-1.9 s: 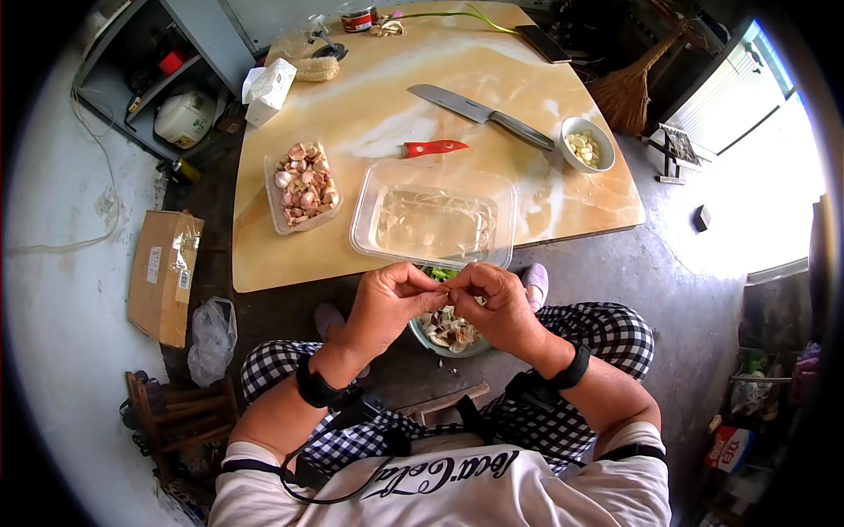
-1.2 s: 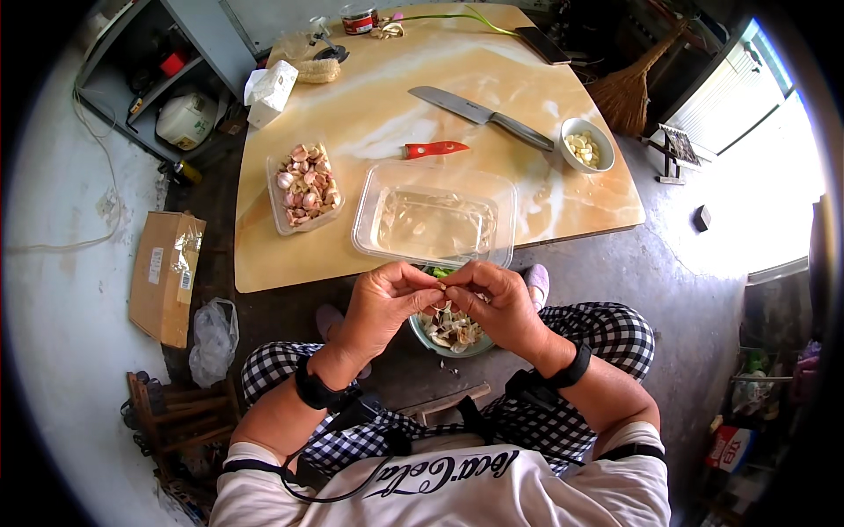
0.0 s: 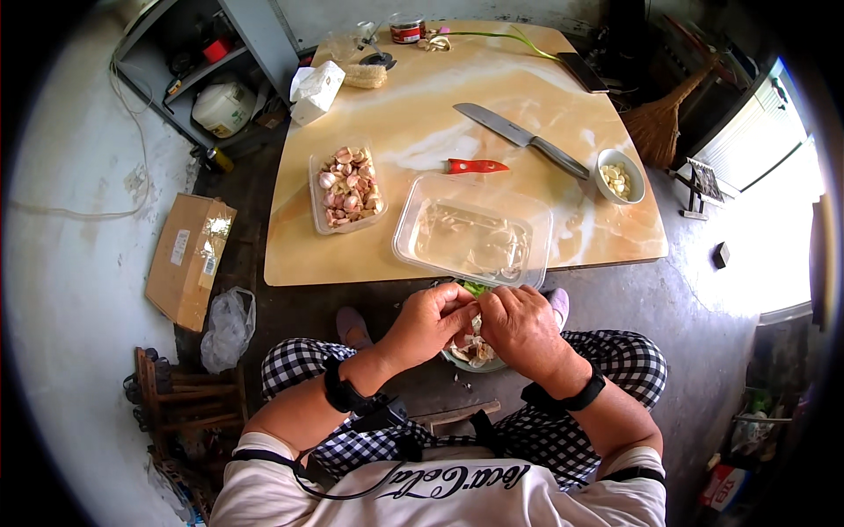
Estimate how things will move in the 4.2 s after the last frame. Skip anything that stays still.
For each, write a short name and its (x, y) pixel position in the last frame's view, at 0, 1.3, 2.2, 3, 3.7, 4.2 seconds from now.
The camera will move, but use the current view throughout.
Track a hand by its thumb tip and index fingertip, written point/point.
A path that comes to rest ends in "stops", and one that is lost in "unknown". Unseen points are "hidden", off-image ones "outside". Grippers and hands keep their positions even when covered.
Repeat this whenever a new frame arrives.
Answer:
left hand: (478, 308)/(478, 310) (470, 324)/(474, 334) (466, 317)/(470, 306) (463, 311)/(473, 301) stops

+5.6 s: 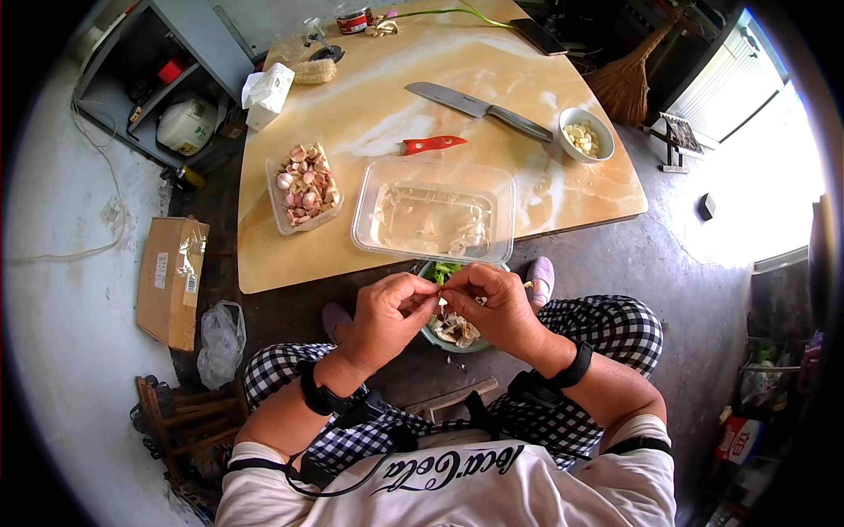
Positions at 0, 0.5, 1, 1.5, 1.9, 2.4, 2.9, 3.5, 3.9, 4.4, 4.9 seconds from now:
garlic clove: (440, 291) (440, 290) (443, 295) (425, 279) (424, 278) (439, 286) (443, 298) (441, 294) (428, 287) stops
left hand: (431, 297)/(434, 290) (432, 296)/(434, 291) (438, 297)/(439, 286) (426, 280)/(425, 274) (424, 281)/(427, 269) (431, 291)/(431, 281) (439, 304)/(437, 296) (436, 297)/(440, 287) (421, 283)/(425, 278) stops
right hand: (446, 298)/(451, 291) (448, 294)/(450, 290) (454, 293)/(457, 288) (456, 291)/(456, 289) (453, 293)/(453, 292) (450, 291)/(452, 287) (454, 300)/(455, 299) (452, 297)/(451, 304) (463, 291)/(459, 301) (450, 298)/(452, 294) (447, 304)/(452, 301)

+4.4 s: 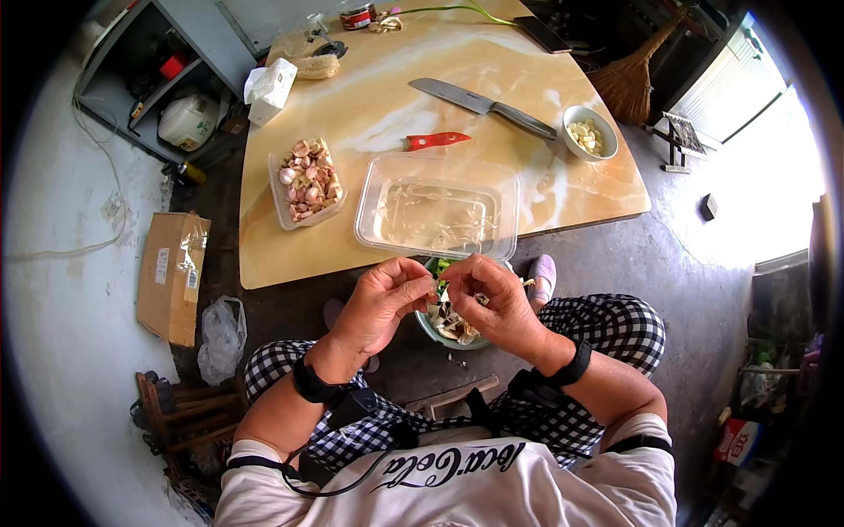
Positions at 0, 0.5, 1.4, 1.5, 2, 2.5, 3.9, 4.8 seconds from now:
left hand: (425, 279)/(428, 275) (424, 279)/(426, 275) (432, 291)/(430, 289) (435, 292)/(431, 292) (433, 291)/(436, 288) (427, 284)/(432, 278) unknown
right hand: (454, 294)/(455, 290) (451, 300)/(456, 297) (448, 306)/(448, 299) (451, 306)/(450, 299) (472, 284)/(472, 283) (448, 304)/(455, 293) (452, 297)/(451, 289) (457, 301)/(462, 296)

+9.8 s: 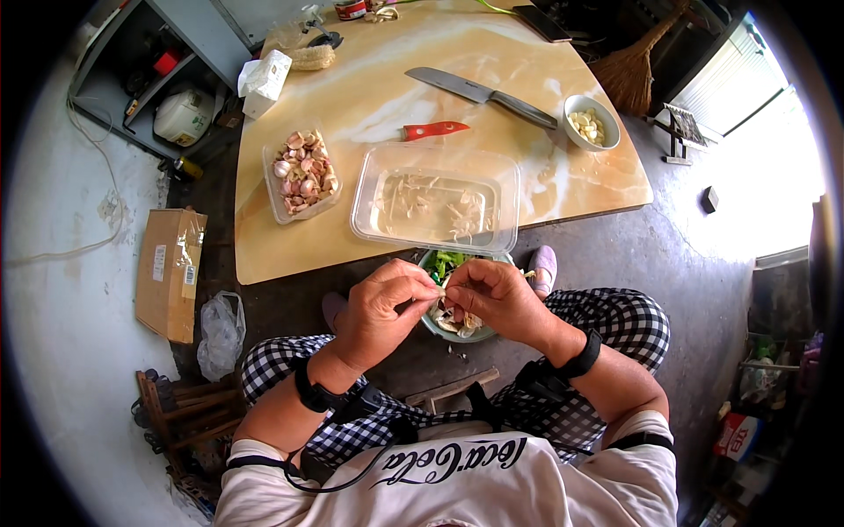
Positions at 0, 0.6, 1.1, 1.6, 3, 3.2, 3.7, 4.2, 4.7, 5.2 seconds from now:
left hand: (432, 298)/(432, 290) (438, 301)/(435, 295) (436, 297)/(433, 290) (427, 284)/(426, 278) (429, 282)/(429, 278) (431, 283)/(429, 280) (426, 281)/(429, 278) (431, 286)/(433, 285) (428, 282)/(434, 284) (431, 290)/(438, 291)

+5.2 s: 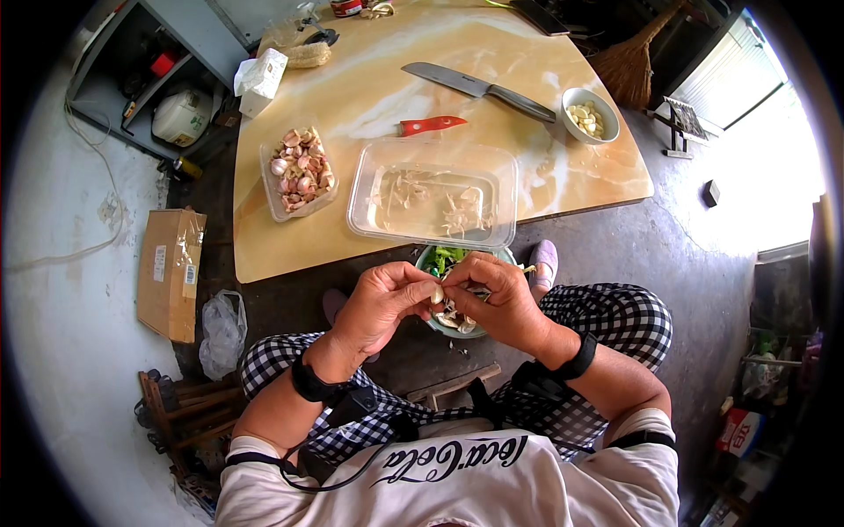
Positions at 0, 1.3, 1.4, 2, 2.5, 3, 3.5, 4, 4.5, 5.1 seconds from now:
right hand: (452, 294)/(450, 284) (460, 288)/(469, 281) (462, 286)/(471, 279) (454, 289)/(458, 280) (451, 289)/(454, 284) (449, 295)/(453, 286) (449, 289)/(449, 289) stops

